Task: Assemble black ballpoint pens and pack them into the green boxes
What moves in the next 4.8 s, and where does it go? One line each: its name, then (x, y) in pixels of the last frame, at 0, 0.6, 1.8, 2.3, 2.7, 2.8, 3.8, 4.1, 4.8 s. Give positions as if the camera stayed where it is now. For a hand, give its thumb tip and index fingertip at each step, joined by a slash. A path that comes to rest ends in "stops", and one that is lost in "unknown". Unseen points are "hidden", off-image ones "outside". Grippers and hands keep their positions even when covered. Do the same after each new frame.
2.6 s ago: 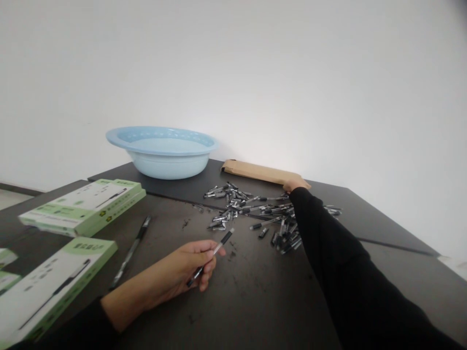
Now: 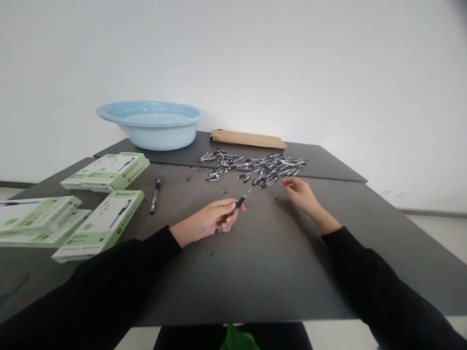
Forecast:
black ballpoint pen barrel: (232, 212) (153, 151) (191, 182) (208, 197) (215, 204) (216, 204) (217, 206) (220, 207) (222, 211)
thin pen refill: (236, 207) (150, 143) hidden hidden hidden hidden hidden hidden hidden
silver pen tip: hidden hidden (220, 179) (244, 208) (247, 211) (248, 211) (245, 209) (251, 185) (249, 196)
left hand: (237, 207)/(243, 211) (153, 144)/(156, 145) (197, 173)/(202, 176) (215, 190)/(218, 194) (224, 202)/(227, 205) (225, 202)/(227, 205) (225, 203)/(228, 208) (226, 204)/(228, 211) (231, 208)/(231, 215)
right hand: (285, 188)/(281, 184) (269, 194)/(262, 190) (221, 183)/(220, 184) (247, 208)/(248, 213) (252, 210)/(252, 217) (252, 210)/(251, 217) (247, 207)/(244, 212) (256, 193)/(249, 189) (251, 193)/(249, 193)

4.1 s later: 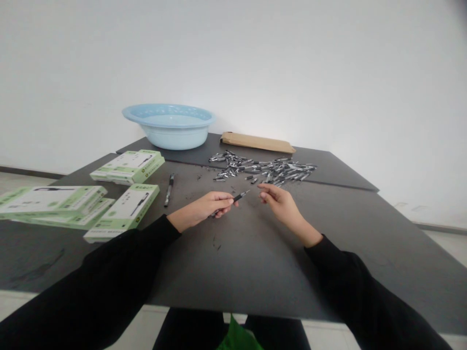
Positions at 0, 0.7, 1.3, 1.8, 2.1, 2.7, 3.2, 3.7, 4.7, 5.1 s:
black ballpoint pen barrel: (228, 204) (230, 208) (231, 209) (231, 211) (232, 214) (231, 215) (231, 215) (231, 220) (235, 208) (198, 184)
silver pen tip: (259, 186) (257, 196) (251, 199) (250, 199) (250, 201) (249, 201) (249, 201) (248, 203) (254, 199) hidden
left hand: (235, 202)/(236, 209) (239, 206)/(239, 213) (240, 208)/(239, 214) (242, 206)/(242, 213) (242, 206)/(243, 222) (242, 205)/(237, 215) (242, 203)/(240, 212) (242, 211)/(248, 227) (241, 205)/(241, 216) (213, 179)/(213, 186)
right hand: (263, 193)/(257, 189) (259, 193)/(257, 193) (252, 196)/(251, 197) (252, 196)/(251, 199) (251, 196)/(250, 201) (249, 197)/(252, 205) (249, 197)/(251, 205) (248, 199)/(249, 205) (254, 195)/(256, 203) (236, 190)/(237, 183)

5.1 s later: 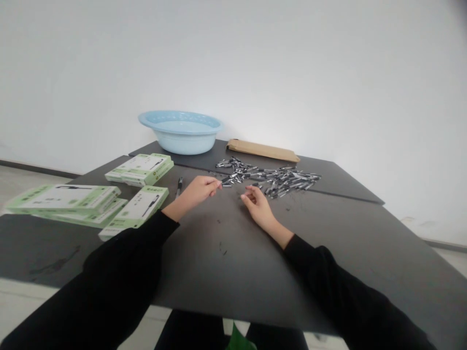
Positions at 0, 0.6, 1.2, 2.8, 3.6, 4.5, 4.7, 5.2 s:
black ballpoint pen barrel: (208, 189) (200, 186) (227, 204) (243, 209) hidden hidden hidden (211, 195)
clear pen cap with black clip: hidden (224, 198) (258, 203) (256, 208) hidden hidden hidden (198, 183)
black ballpoint pen barrel: hidden hidden hidden hidden hidden hidden (278, 192) (269, 202)
left hand: (222, 185)/(221, 191) (217, 182)/(217, 188) (229, 202)/(227, 208) (240, 210)/(237, 216) unknown
right hand: (243, 196)/(243, 189) (229, 198)/(225, 199) (262, 207)/(257, 204) (256, 208)/(251, 207) (252, 223)/(244, 226) (291, 198)/(282, 189) (284, 198)/(278, 193) (270, 201)/(266, 201)

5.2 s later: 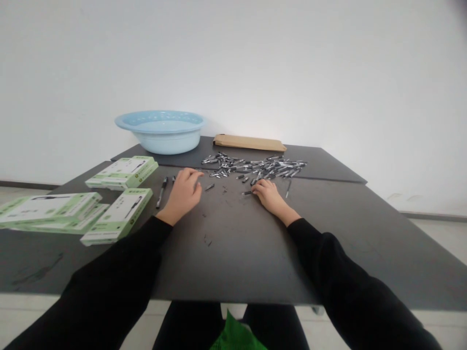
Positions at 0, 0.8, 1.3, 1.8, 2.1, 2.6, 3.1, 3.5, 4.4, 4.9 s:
black ballpoint pen barrel: (254, 193) (241, 200) (246, 216) (243, 215) (243, 216) (242, 217) (214, 184) (180, 173) (152, 168) (142, 167)
thin pen refill: (288, 190) (300, 190) (286, 185) (267, 188) (268, 187) (266, 189) (214, 178) (178, 167) (146, 161) (135, 160)
left hand: (199, 184)/(204, 176) (247, 187)/(248, 196) (259, 207)/(262, 213) (256, 206)/(257, 213) (255, 206)/(257, 213) (254, 208)/(255, 216) (216, 171)/(220, 176) (176, 158)/(180, 160) (143, 152)/(147, 152) (133, 152)/(136, 153)
right hand: (255, 192)/(252, 192) (294, 187)/(301, 192) (287, 178)/(285, 186) (275, 175)/(271, 183) (275, 176)/(271, 183) (271, 180)/(267, 188) (257, 192)/(255, 196) (265, 189)/(260, 185) (300, 183)/(298, 179) (289, 182)/(287, 179)

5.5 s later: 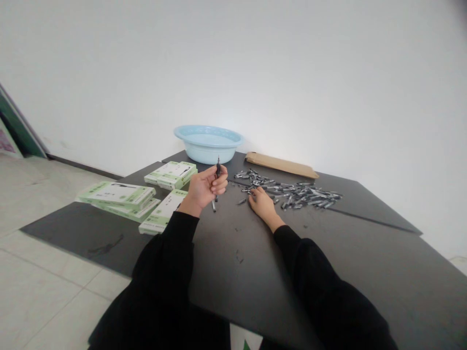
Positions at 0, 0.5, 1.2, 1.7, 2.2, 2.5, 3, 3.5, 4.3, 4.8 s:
black ballpoint pen barrel: (217, 182) (226, 187) (254, 230) (256, 229) (257, 230) (257, 230) (258, 230) (261, 230) stops
thin pen refill: (218, 176) (228, 180) hidden hidden hidden hidden hidden hidden hidden hidden
silver pen tip: hidden (248, 195) (284, 223) (280, 224) (282, 222) (280, 224) (279, 225) (280, 223) stops
left hand: (219, 169)/(225, 172) (231, 176)/(236, 181) (272, 230)/(271, 236) (274, 230)/(272, 236) (272, 231)/(272, 237) (273, 231)/(272, 236) (275, 232)/(272, 238) (276, 228)/(273, 235) (278, 223)/(276, 229) (281, 227)/(277, 226)
right hand: (251, 197)/(250, 193) (249, 196)/(248, 198) (288, 223)/(285, 221) (281, 225)/(278, 223) (285, 223)/(282, 220) (284, 225)/(281, 222) (282, 227)/(279, 225) (281, 224)/(279, 223) (283, 219)/(281, 225) (283, 219)/(282, 225)

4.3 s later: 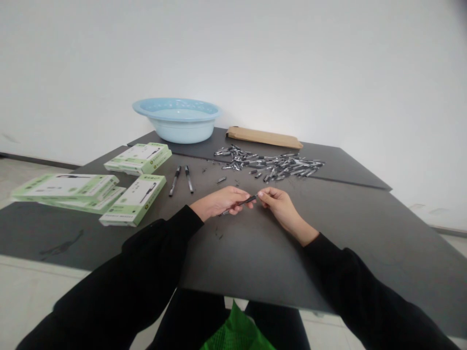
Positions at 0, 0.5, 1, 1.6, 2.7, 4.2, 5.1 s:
black ballpoint pen barrel: (239, 205) (239, 206) (240, 204) (242, 200) (197, 175) (223, 193) (229, 195)
silver pen tip: (258, 195) (258, 195) (261, 193) (263, 191) hidden (243, 194) hidden
clear pen cap with black clip: (221, 180) (221, 180) (221, 180) (221, 180) (221, 180) (251, 193) (247, 195)
left hand: (255, 197)/(253, 203) (257, 201)/(254, 200) (256, 198)/(252, 207) (254, 193)/(253, 207) (214, 168)/(215, 175) (229, 198)/(225, 202) (236, 200)/(231, 205)
right hand: (259, 193)/(259, 199) (259, 193)/(259, 198) (261, 191)/(262, 197) (263, 189)/(264, 194) (224, 182)/(219, 180) (250, 196)/(246, 192) (249, 196)/(245, 195)

